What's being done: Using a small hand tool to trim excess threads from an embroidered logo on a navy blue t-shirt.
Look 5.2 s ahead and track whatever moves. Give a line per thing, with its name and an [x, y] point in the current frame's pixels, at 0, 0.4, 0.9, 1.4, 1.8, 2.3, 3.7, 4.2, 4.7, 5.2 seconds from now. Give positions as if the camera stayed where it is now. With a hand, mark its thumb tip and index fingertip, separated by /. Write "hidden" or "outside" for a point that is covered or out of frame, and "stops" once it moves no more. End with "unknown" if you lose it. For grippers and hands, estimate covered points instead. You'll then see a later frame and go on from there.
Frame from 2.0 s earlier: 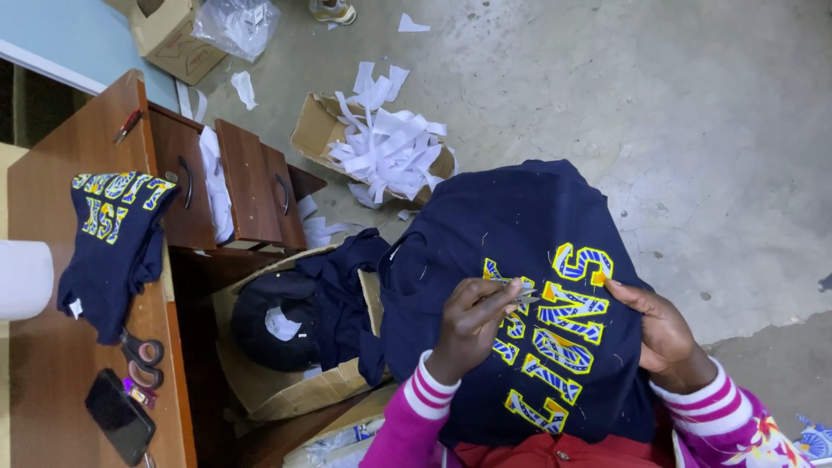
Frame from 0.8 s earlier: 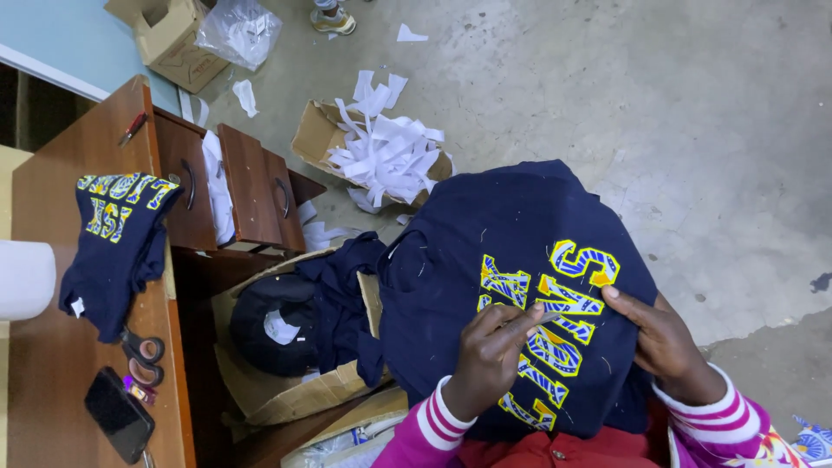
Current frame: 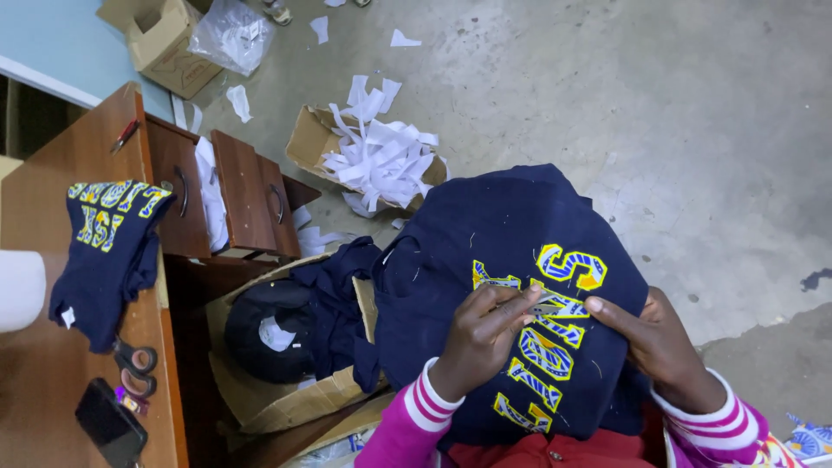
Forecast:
small metal thread snips: [534, 311] [539, 312] [554, 304] [550, 305] [533, 309] [529, 315] [513, 300] [514, 298] [512, 300] [487, 297]
left hand: [526, 312]/[537, 290] [524, 308]/[544, 293] [538, 308]/[551, 285] [536, 310]/[545, 287] [525, 313]/[528, 288] [526, 318]/[527, 294] [509, 311]/[503, 285] [506, 311]/[504, 285] [510, 310]/[532, 291] [539, 351]/[557, 348]
right hand: [587, 305]/[572, 285] [585, 306]/[572, 290] [585, 316]/[576, 297] [582, 321]/[578, 301] [584, 322]/[577, 305] [582, 326]/[574, 315] [590, 357]/[563, 298] [585, 354]/[565, 290] [581, 341]/[571, 282] [581, 353]/[564, 299]

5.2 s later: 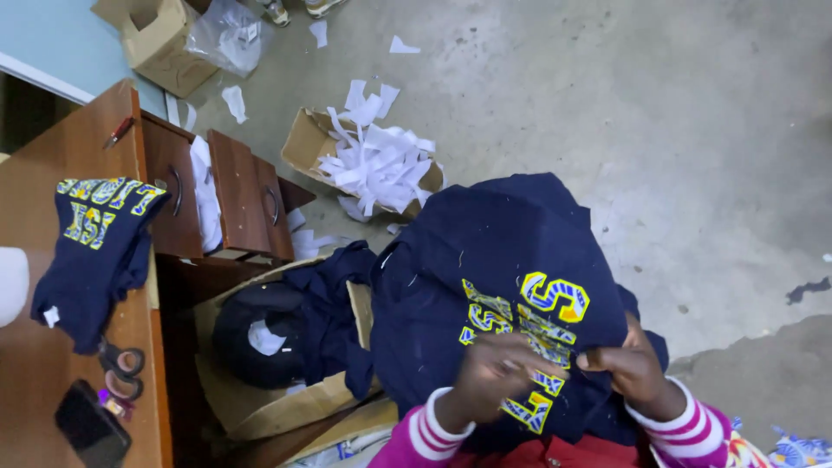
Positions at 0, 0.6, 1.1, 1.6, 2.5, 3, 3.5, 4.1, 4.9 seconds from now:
navy t-shirt with ISK LIONS logo: [507, 304] [502, 304] [507, 303] [499, 289] [501, 287] [511, 304] [500, 285] [505, 293] [507, 291]
small metal thread snips: [491, 298] [463, 294] [489, 313] [543, 425] [536, 390] [524, 388] [512, 386] [494, 298] [491, 296]
left hand: [541, 353]/[560, 351] [507, 310]/[500, 313] [512, 315]/[523, 299] [548, 405]/[568, 417] [558, 410]/[567, 416] [548, 425]/[564, 431] [549, 404]/[556, 409] [502, 309]/[485, 275] [495, 303]/[487, 273]
right hand: [581, 357]/[566, 302] [563, 354]/[548, 322] [558, 352]/[551, 331] [579, 284]/[594, 259] [496, 298]/[496, 303] [493, 369]/[459, 355] [586, 212]/[563, 191] [545, 281]/[534, 269] [535, 275]/[530, 269]

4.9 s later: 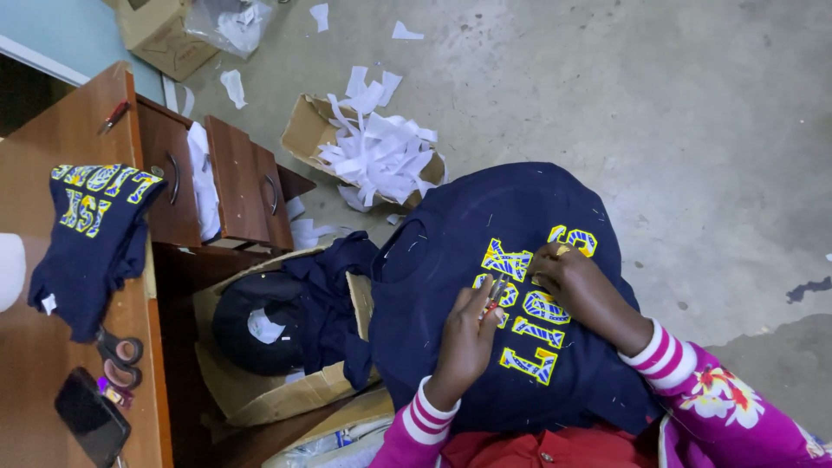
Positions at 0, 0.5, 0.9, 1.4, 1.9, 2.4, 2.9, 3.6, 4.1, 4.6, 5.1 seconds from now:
small metal thread snips: [491, 299] [472, 306] [484, 338] [486, 331] [464, 328] [458, 328] [465, 331] [474, 327] [475, 327] [466, 327] [462, 326]
left hand: [495, 306]/[487, 275] [474, 319]/[465, 286] [483, 349]/[480, 324] [486, 343]/[494, 329] [464, 341]/[462, 320] [459, 340]/[456, 318] [463, 343]/[463, 320] [475, 335]/[478, 321] [471, 337]/[478, 321] [465, 340]/[465, 322] [462, 339]/[460, 320]
right hand: [536, 277]/[531, 271] [518, 321]/[512, 309] [511, 312]/[511, 322] [517, 314]/[503, 314] [503, 311]/[482, 308] [486, 310]/[492, 316] [486, 301]/[493, 311] [512, 307]/[492, 314] [488, 297]/[494, 309] [473, 306]/[472, 308] [475, 309]/[474, 308]

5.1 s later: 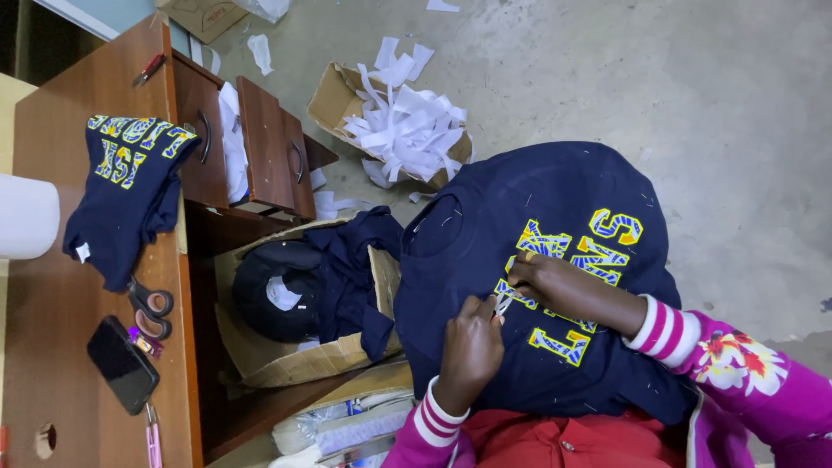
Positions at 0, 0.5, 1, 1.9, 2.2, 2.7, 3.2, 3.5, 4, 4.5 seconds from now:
navy t-shirt with ISK LIONS logo: [536, 278] [536, 279] [536, 279] [549, 288] [542, 289] [544, 294] stops
small metal thread snips: [501, 306] [508, 305] [507, 303] [599, 423] [566, 374] [584, 385] [587, 384] [568, 379] stops
left hand: [499, 318]/[499, 299] [505, 314]/[507, 297] [504, 313]/[509, 298] [600, 433]/[585, 424] [567, 374]/[562, 335] [585, 401]/[572, 359] [586, 404]/[577, 366] [572, 399]/[555, 358] [575, 397]/[564, 357] [569, 398]/[564, 360]
right hand: [514, 289]/[512, 289] [531, 286]/[515, 287] [531, 277]/[524, 281] [618, 344]/[600, 323] [606, 356]/[593, 326] [609, 366]/[643, 377] [604, 370]/[609, 355] [614, 363]/[619, 354] [605, 367]/[655, 385] [603, 366]/[588, 332]

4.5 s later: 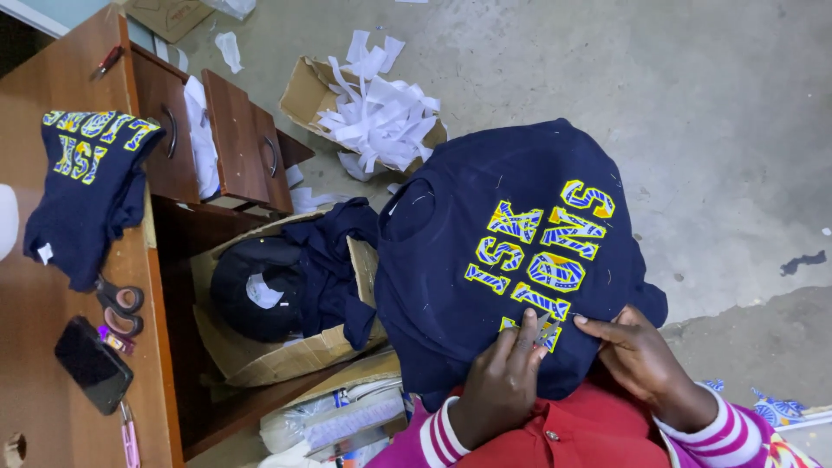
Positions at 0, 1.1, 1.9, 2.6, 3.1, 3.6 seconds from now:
small metal thread snips: [542, 331] [538, 350] [537, 352] [509, 330] [507, 342] [505, 342]
left hand: [539, 349]/[532, 313] [529, 363]/[532, 340] [524, 365]/[527, 343] [500, 344]/[502, 323] [500, 356]/[495, 336] [501, 354]/[495, 335]
right hand: [571, 318]/[556, 289] [560, 335]/[548, 304] [558, 341]/[548, 301] [567, 352]/[543, 307] [581, 341]/[547, 309] [581, 339]/[548, 307]

